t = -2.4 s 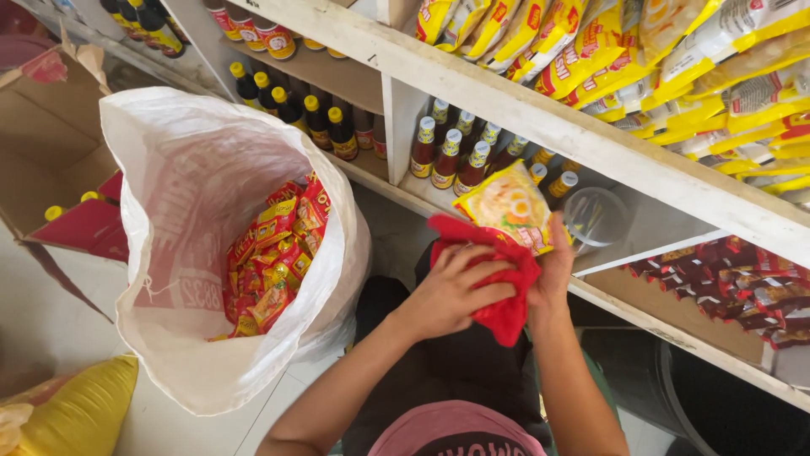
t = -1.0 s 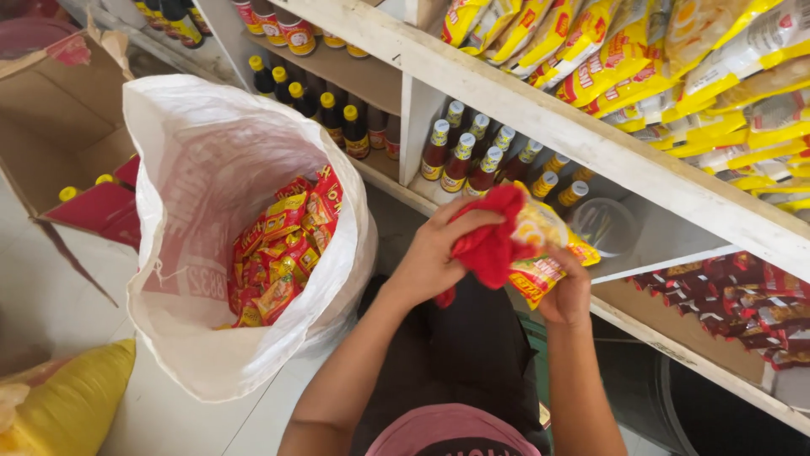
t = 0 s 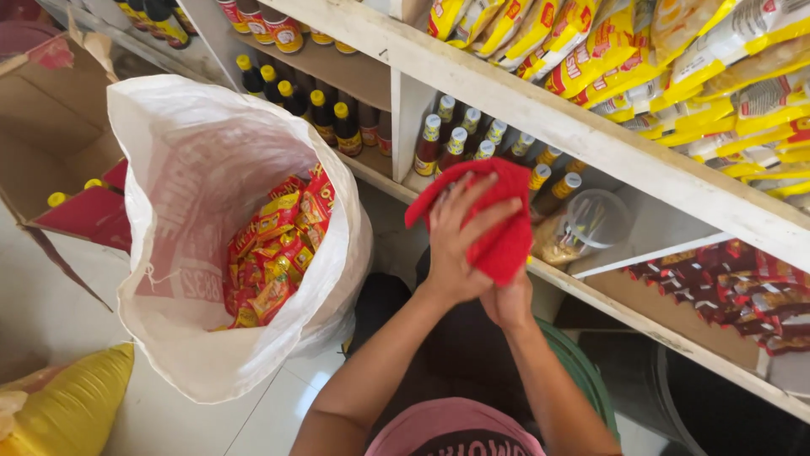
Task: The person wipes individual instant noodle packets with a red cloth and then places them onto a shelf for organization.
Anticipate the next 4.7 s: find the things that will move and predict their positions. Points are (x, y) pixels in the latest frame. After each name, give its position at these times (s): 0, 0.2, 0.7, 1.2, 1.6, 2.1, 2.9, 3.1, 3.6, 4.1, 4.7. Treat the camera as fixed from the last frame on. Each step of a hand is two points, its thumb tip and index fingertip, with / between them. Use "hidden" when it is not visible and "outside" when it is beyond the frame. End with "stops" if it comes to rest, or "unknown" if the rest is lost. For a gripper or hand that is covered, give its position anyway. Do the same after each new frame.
red cloth: (487, 218) (478, 205) (475, 246) (482, 212) (488, 205) (468, 271) (426, 218) (386, 203) (462, 216) (415, 195) (422, 202)
yellow instant noodle packet: (521, 247) (516, 221) (519, 232) (498, 264) (488, 260) (515, 225) (492, 242) (520, 236) (511, 249) (550, 243) (495, 261)
left hand: (521, 262)/(521, 211) (501, 238)/(496, 198) (505, 270)/(483, 246) (507, 249)/(505, 212) (501, 231)/(499, 195) (482, 300)/(483, 261) (449, 221)/(425, 181) (411, 210)/(384, 179) (494, 266)/(504, 225) (421, 200)/(413, 173) (431, 226)/(416, 204)
right hand: (526, 246)/(496, 219) (560, 230)/(516, 200) (561, 238)/(522, 212) (536, 247)/(497, 220) (520, 234)/(480, 214) (564, 220)/(511, 203) (512, 249)/(512, 231) (521, 250)/(529, 222) (500, 264)/(508, 226) (549, 259)/(564, 224) (500, 275)/(504, 249)

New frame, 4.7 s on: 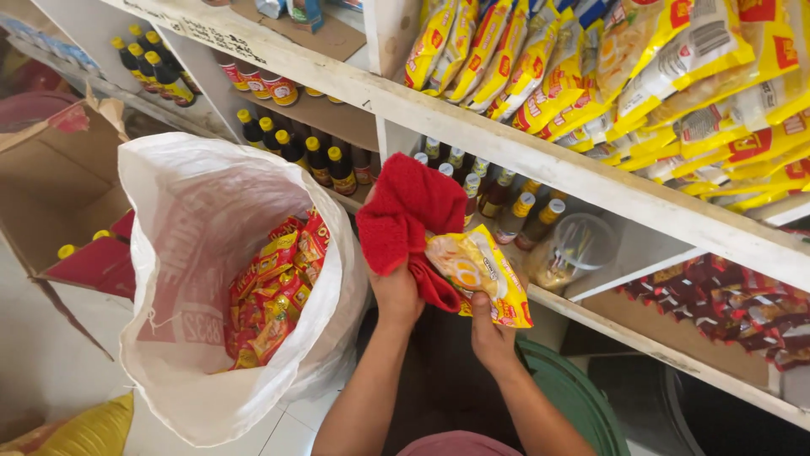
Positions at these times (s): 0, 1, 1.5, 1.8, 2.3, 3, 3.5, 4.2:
red cloth: (408, 222) (393, 243) (456, 257) (469, 241) (484, 273) (480, 244) (416, 223) (456, 279)
yellow instant noodle packet: (481, 275) (463, 242) (506, 242) (458, 324) (505, 287) (529, 260) (481, 282) (483, 223)
left hand: (417, 243)/(402, 224) (418, 242)/(389, 212) (481, 292)/(473, 238) (504, 285)/(492, 219) (512, 302)/(500, 244) (501, 276)/(485, 229) (425, 229)/(431, 204) (471, 299)/(468, 266)
right hand: (486, 287)/(490, 262) (460, 277)/(523, 220) (510, 242)/(470, 232) (490, 290)/(477, 263) (507, 296)/(481, 275) (537, 261)/(520, 226) (518, 255)/(493, 237) (484, 246)/(488, 216)

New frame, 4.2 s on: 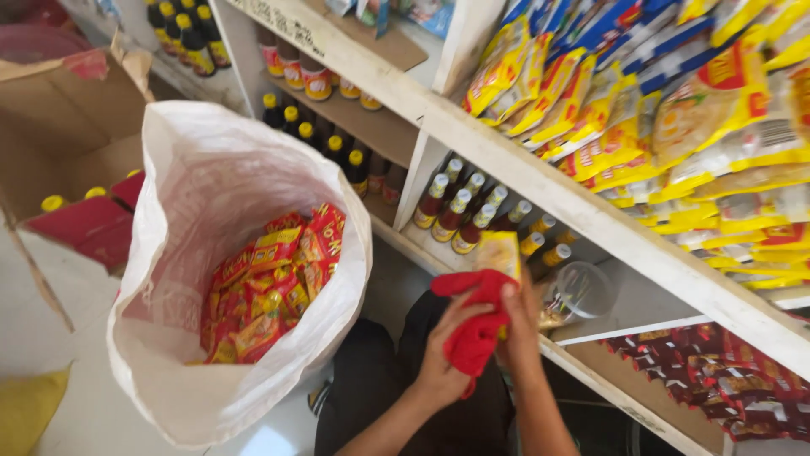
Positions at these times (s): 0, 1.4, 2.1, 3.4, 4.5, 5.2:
red cloth: (473, 317) (383, 330) (423, 139) (420, 200) (508, 313) (448, 310)
yellow instant noodle packet: (499, 263) hidden (536, 28) (513, 74) stops
white woven sack of noodle packets: (240, 272) (240, 272) (240, 272) (240, 272) (302, 311) (310, 290)
left hand: (486, 340)/(488, 307) (394, 326)/(389, 289) (511, 103)/(522, 32) (456, 144)/(457, 108) (410, 417)/(388, 386) (356, 341)/(352, 325)
right hand: (502, 288)/(506, 258) (506, 34)/outside (593, 104)/(568, 81) (541, 87)/(549, 36) (525, 305)/(514, 289) (430, 333)/(438, 304)

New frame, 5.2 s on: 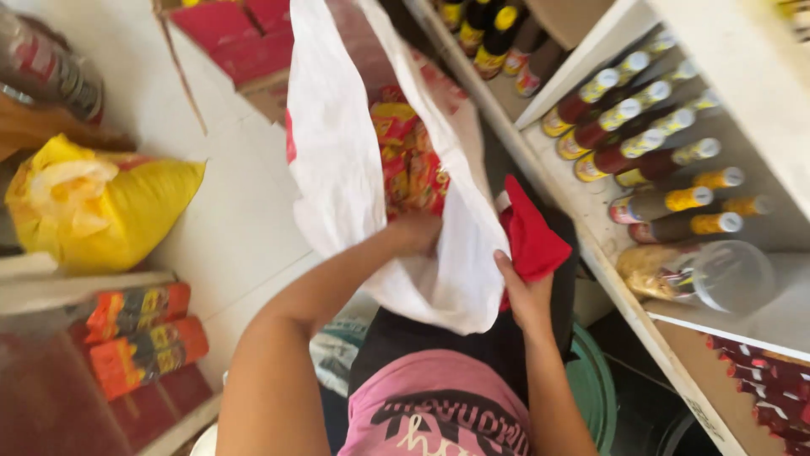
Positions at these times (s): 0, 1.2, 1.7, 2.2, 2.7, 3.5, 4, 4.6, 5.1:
red cloth: (532, 241) (621, 225) (568, 219) (559, 206) (597, 230) (611, 264) (663, 220) (626, 233) (641, 260)
yellow instant noodle packet: hidden (570, 275) (523, 221) (489, 183) (519, 220) (538, 216) (577, 253) (574, 263) (606, 285)
white woven sack of noodle packets: (399, 171) (401, 153) stops
left hand: (426, 235)/(427, 220) (544, 258)/(561, 192) (503, 182)/(556, 198) (501, 174)/(546, 173) (535, 231)/(546, 202) (499, 198)/(525, 178) (536, 251)/(560, 193) (532, 235)/(564, 199) (579, 277)/(587, 218)
right hand: (502, 256)/(522, 231) (582, 257)/(612, 211) (523, 269)/(546, 223) (511, 260)/(536, 205) (557, 271)/(584, 209) (598, 260)/(609, 237) (626, 254)/(654, 190) (629, 221)/(632, 193) (639, 234)/(645, 210)

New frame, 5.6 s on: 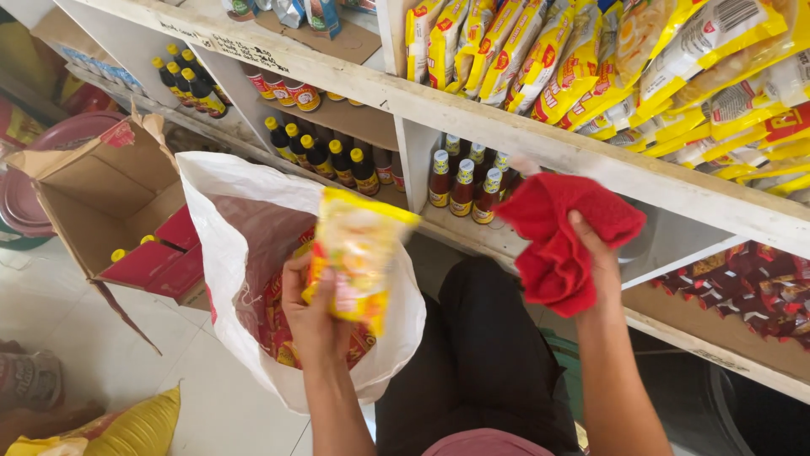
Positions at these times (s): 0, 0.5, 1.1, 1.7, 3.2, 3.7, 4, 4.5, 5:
red cloth: (567, 238) (465, 283) (430, 294) (409, 281) (421, 279) (434, 275) (462, 244) (510, 273) (449, 252)
yellow instant noodle packet: (356, 257) (422, 275) (392, 266) (420, 223) (405, 252) (393, 269) (409, 273) (383, 260) (426, 282)
left hand: (347, 270)/(337, 255) (403, 298)/(396, 239) (374, 275)/(399, 246) (398, 279)/(422, 254) (388, 278)/(418, 251) (377, 271)/(406, 241) (375, 280)/(404, 245) (344, 260)/(383, 215) (408, 268)/(421, 240)
right hand: (559, 220)/(544, 204) (451, 304)/(440, 272) (418, 327)/(429, 280) (402, 327)/(391, 282) (408, 304)/(421, 261) (436, 279)/(441, 250) (458, 245)/(460, 216) (499, 264)/(494, 246) (444, 240)/(439, 218)

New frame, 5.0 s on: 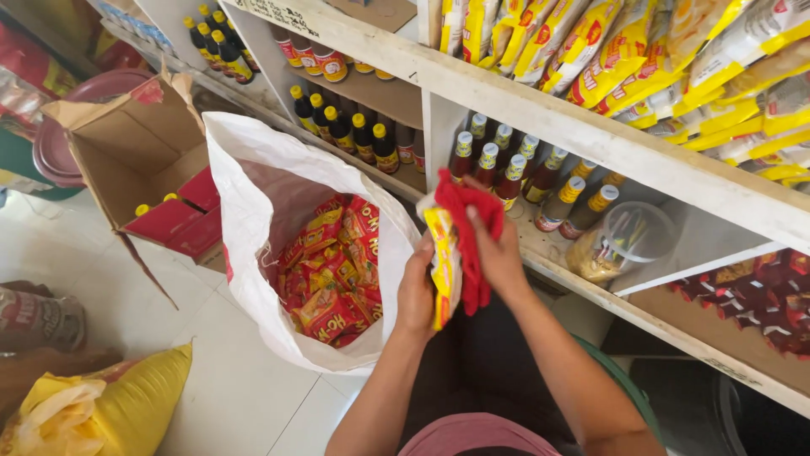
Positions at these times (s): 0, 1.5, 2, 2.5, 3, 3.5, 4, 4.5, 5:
red cloth: (468, 234) (501, 219) (546, 260) (459, 254) (456, 290) (529, 248) (492, 279) (516, 233) (488, 254)
yellow instant noodle packet: (442, 263) (446, 293) (424, 278) (422, 236) (431, 248) (449, 274) (455, 294) (409, 253) (439, 262)
left hand: (425, 247)/(439, 221) (451, 264)/(449, 230) (402, 245)/(404, 242) (430, 247)/(444, 230) (414, 258)/(445, 234) (413, 243)/(443, 251) (443, 251)/(470, 275) (383, 236)/(396, 226) (419, 249)/(442, 239)
right hand: (465, 221)/(461, 199) (550, 227)/(558, 210) (545, 227)/(560, 212) (466, 283)/(457, 220) (453, 274)/(476, 226) (521, 201)/(501, 216) (502, 216)/(499, 231) (529, 215)/(524, 206) (473, 233)/(475, 206)

